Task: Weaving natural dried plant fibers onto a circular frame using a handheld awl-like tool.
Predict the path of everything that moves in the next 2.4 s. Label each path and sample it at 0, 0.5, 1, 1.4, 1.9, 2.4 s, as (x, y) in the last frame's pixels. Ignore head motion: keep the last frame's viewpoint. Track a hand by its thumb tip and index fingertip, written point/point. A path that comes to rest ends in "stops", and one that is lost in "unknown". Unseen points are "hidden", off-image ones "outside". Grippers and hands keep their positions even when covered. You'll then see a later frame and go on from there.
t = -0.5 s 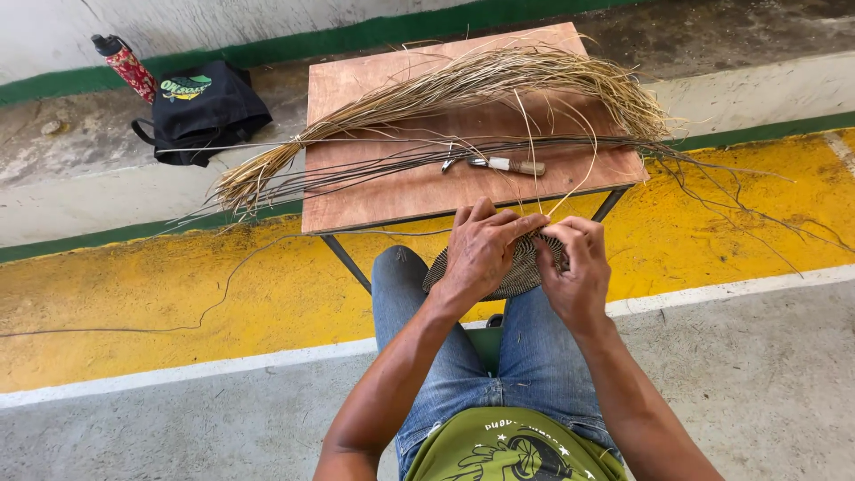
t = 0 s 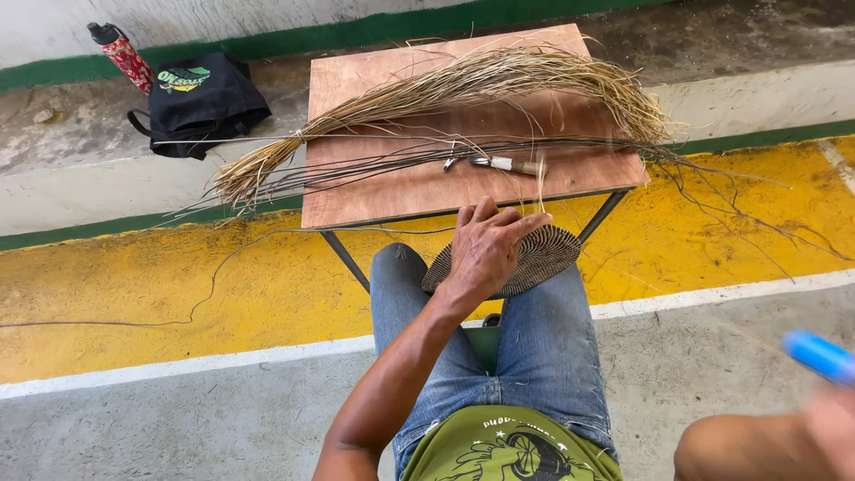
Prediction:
pale fiber weaving strand: (541, 180) (540, 257) (612, 258) (615, 263) (617, 271) (574, 245)
blue-handled awl: (815, 354) (656, 278) (567, 236) (561, 238) (561, 240) hidden
left hand: (526, 232)/(546, 218) (526, 260)/(556, 237) (531, 252)/(540, 221) (532, 249)/(533, 233) stops
right hand: (709, 288)/(715, 296) (547, 214)/(543, 204) (558, 215)/(558, 211) (558, 220)/(558, 215) (559, 223)/(558, 220) (555, 228)/(560, 212)

